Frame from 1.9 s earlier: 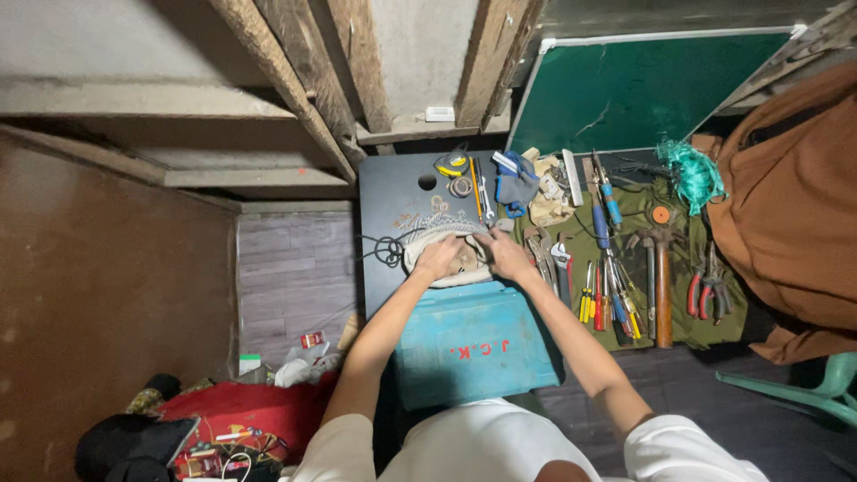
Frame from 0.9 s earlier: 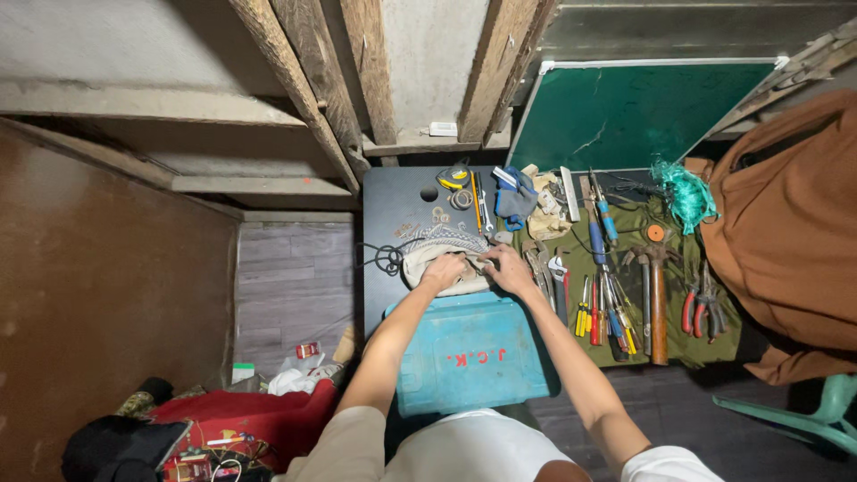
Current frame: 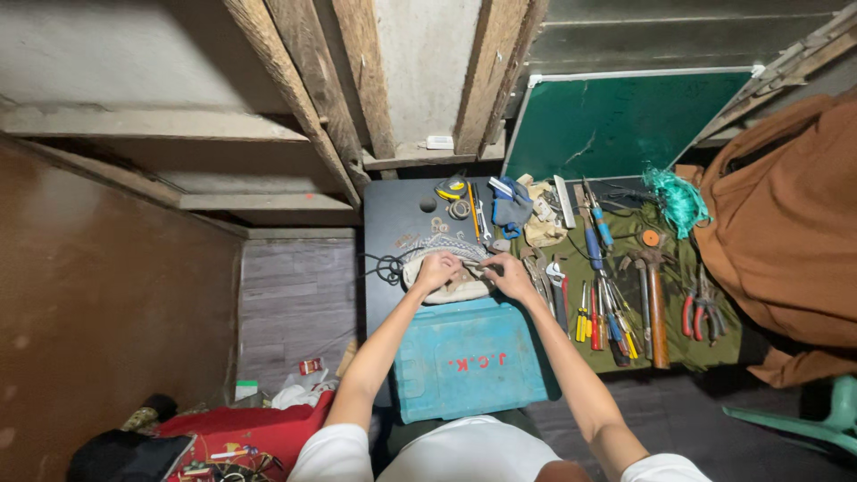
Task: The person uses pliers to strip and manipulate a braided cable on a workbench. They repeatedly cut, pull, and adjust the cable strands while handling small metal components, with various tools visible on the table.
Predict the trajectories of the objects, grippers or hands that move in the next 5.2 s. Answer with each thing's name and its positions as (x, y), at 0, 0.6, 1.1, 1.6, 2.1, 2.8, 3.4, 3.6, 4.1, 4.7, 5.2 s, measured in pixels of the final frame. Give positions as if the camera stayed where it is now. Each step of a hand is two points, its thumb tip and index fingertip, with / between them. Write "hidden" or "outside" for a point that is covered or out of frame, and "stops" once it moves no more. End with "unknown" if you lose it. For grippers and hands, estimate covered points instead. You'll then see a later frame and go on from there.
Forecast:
small rusty nail: hidden (451, 256) (455, 232) (418, 219) (402, 240) hidden hidden hidden hidden hidden hidden
left hand: (465, 264)/(465, 264) (449, 263)/(449, 261) (439, 263)/(442, 257) (426, 271)/(429, 266) (394, 291)/(396, 286) (397, 251)/(401, 238) (401, 232)/(401, 230) (394, 238)/(396, 238) (441, 268)/(443, 264) (457, 276)/(455, 276) (452, 228)/(452, 220)
right hand: (485, 272)/(483, 264) (454, 261)/(455, 258) (460, 235)/(456, 233) (422, 220)/(416, 218) (402, 230)/(411, 228) (447, 252)/(446, 255) (485, 262)/(483, 260) (489, 266)/(489, 263) (460, 277)/(456, 274) (468, 284)/(464, 280) (474, 280)/(468, 277)

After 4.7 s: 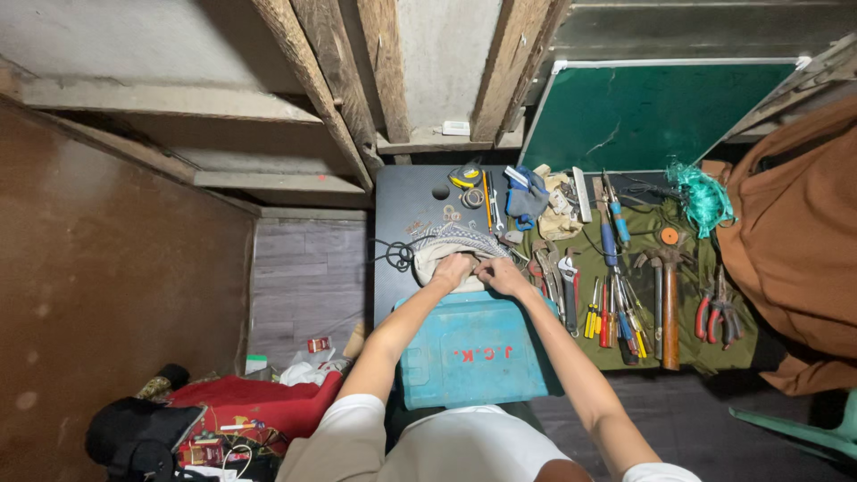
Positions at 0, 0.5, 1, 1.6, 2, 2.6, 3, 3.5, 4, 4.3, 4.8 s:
thin dark metal bit: hidden hidden hidden hidden hidden hidden hidden hidden (500, 214) (524, 203) (507, 220)
small rusty screw: hidden (479, 216) (444, 198) (398, 231) hidden hidden hidden hidden hidden hidden hidden
left hand: (470, 267)/(468, 267) (469, 221)/(469, 212) (438, 205)/(434, 195) (404, 234)/(397, 230) (422, 237)/(417, 235) (470, 280)/(473, 267) (453, 288)/(458, 245) (441, 265)/(455, 246) (451, 267)/(460, 266) (479, 235)/(480, 237) (448, 234)/(445, 234)
right hand: (481, 276)/(478, 272) (487, 273)/(482, 269) (483, 274)/(480, 271) (486, 276)/(484, 273) (480, 270)/(476, 268) (473, 285)/(475, 279) (481, 277)/(473, 251) (471, 274)/(465, 276) (513, 224)/(502, 220) (534, 207)/(522, 206) (509, 217)/(507, 218)

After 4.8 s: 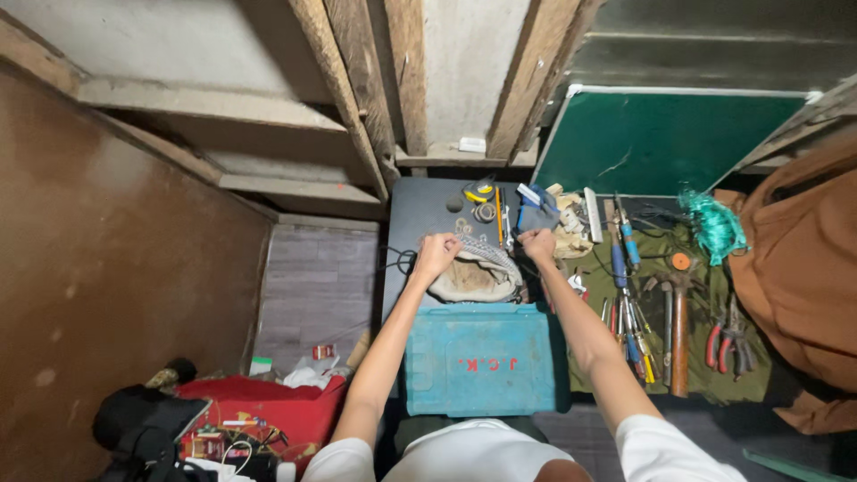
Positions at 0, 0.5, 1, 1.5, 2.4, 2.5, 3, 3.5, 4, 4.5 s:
woven cloth drawstring pouch: (474, 273) (467, 272) (467, 274) (470, 271) (492, 267) (491, 265) (482, 268) (483, 273) (497, 269) (494, 268)
small white plastic piece: hidden hidden hidden hidden hidden hidden (493, 276) (495, 230) (527, 236) (596, 228)
left hand: (461, 244)/(458, 243) (451, 278)/(455, 278) (463, 286)/(463, 282) (458, 268)/(466, 263) (494, 269)/(501, 260) (502, 267)/(508, 260) (487, 275)/(492, 268) (482, 229)/(495, 247) (512, 225)/(519, 248) (487, 257)/(483, 269)
right hand: (520, 231)/(518, 233) (507, 229)/(513, 230) (504, 284)/(495, 280) (512, 288)/(494, 265) (531, 281)/(519, 247) (532, 278)/(521, 246) (520, 276)/(508, 256) (508, 269)/(503, 261) (537, 245)/(535, 231) (585, 225)/(591, 217)

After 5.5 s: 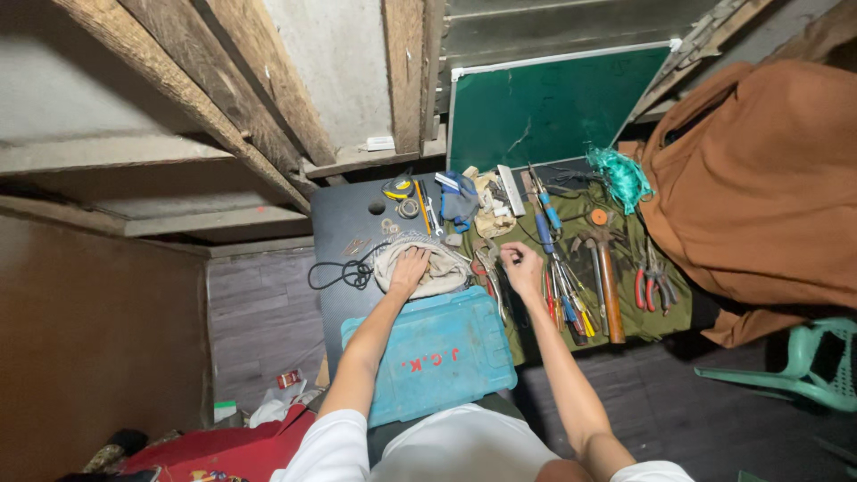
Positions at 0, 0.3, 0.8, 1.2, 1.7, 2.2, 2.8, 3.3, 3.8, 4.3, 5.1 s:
woven cloth drawstring pouch: (424, 265) (423, 265) (415, 271) (415, 271) (415, 271) (425, 269) (410, 269) (400, 270) (407, 270) (416, 280) (407, 273)
screwdriver with amber handle: hidden hidden (359, 253) (418, 245) (597, 266) (581, 299) (573, 303) stops
beige electrical switch box: hidden hidden hidden hidden hidden hidden hidden hidden (421, 255) (486, 190) (480, 204)
left hand: (423, 265)/(430, 248) (418, 266)/(424, 254) (337, 259)/(345, 255) (404, 262)/(422, 257) (434, 261)/(445, 262) (401, 260)/(395, 254) (385, 287)/(390, 251) (376, 296)/(380, 257) (394, 280)/(390, 275) (408, 260)/(407, 256) (388, 285)/(384, 270)
right hand: (504, 251)/(505, 247) (493, 261)/(494, 258) (451, 259)/(448, 254) (423, 259)/(419, 242) (594, 265)/(601, 259) (574, 291)/(585, 287) (437, 270)/(428, 256) (401, 265)/(402, 267) (425, 256)/(426, 258) (497, 191)/(487, 184) (474, 201)/(477, 202)

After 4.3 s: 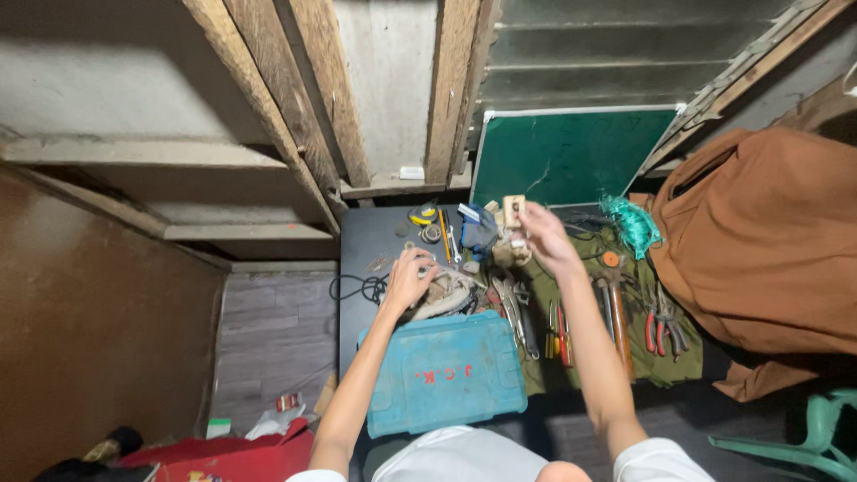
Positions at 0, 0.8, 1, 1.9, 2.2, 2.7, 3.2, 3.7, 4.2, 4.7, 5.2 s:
woven cloth drawstring pouch: (441, 291) (430, 288) (420, 295) (432, 286) (434, 286) (438, 290) (414, 291) stops
small metal fastener: hidden hidden hidden hidden hidden hidden hidden hidden (445, 252) (501, 237) (493, 286)
left hand: (436, 270)/(435, 267) (410, 297)/(408, 283) (411, 297)/(412, 282) (391, 307)/(407, 264) (396, 306)/(411, 264) (408, 307)/(424, 273) (382, 305)/(399, 271) (378, 316)/(394, 282) (400, 320)/(412, 289) (437, 285)/(436, 262) (410, 273)/(416, 269)
right hand: (524, 214)/(515, 207) (499, 226)/(501, 227) (438, 285)/(442, 281) (473, 306)/(457, 265) (476, 294)/(462, 271) (438, 297)/(437, 294) (424, 296)/(426, 299) (425, 298)/(423, 300) (455, 248)/(448, 247) (504, 239)/(500, 236) (483, 286)/(492, 285)

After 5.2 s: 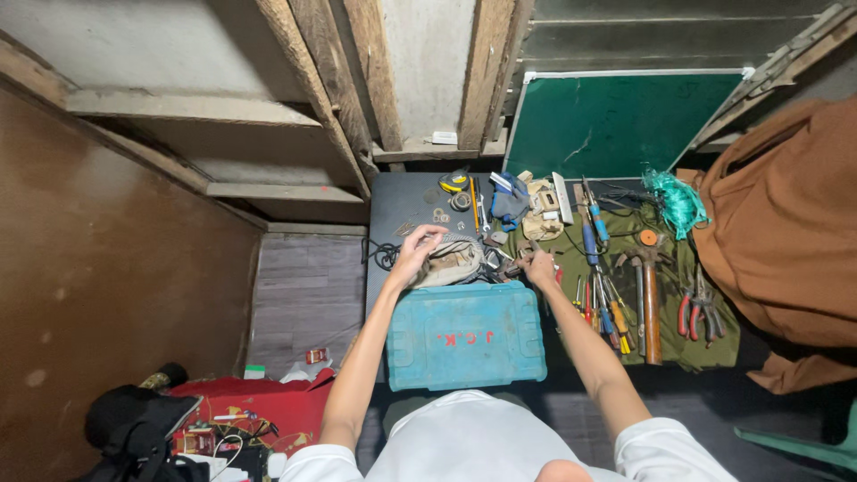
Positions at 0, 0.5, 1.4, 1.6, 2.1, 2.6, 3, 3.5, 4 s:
small metal fastener: (521, 260) (536, 264) hidden hidden hidden (487, 232) (420, 222) (428, 219) (489, 211)
left hand: (440, 239)/(446, 235) (438, 236)/(443, 242) (524, 250)/(528, 256) (520, 253)/(527, 232) (492, 259)/(495, 236) (432, 256)/(432, 251) (396, 255)/(399, 252) (389, 247)/(392, 243) (441, 264)/(446, 252)
right hand: (511, 258)/(520, 259) (536, 259)/(536, 263) (645, 293)/(626, 287) (641, 290)/(635, 265) (613, 278)/(610, 250) (488, 240)/(489, 233) (416, 228)/(411, 224) (426, 220)/(428, 219) (499, 209)/(492, 213)

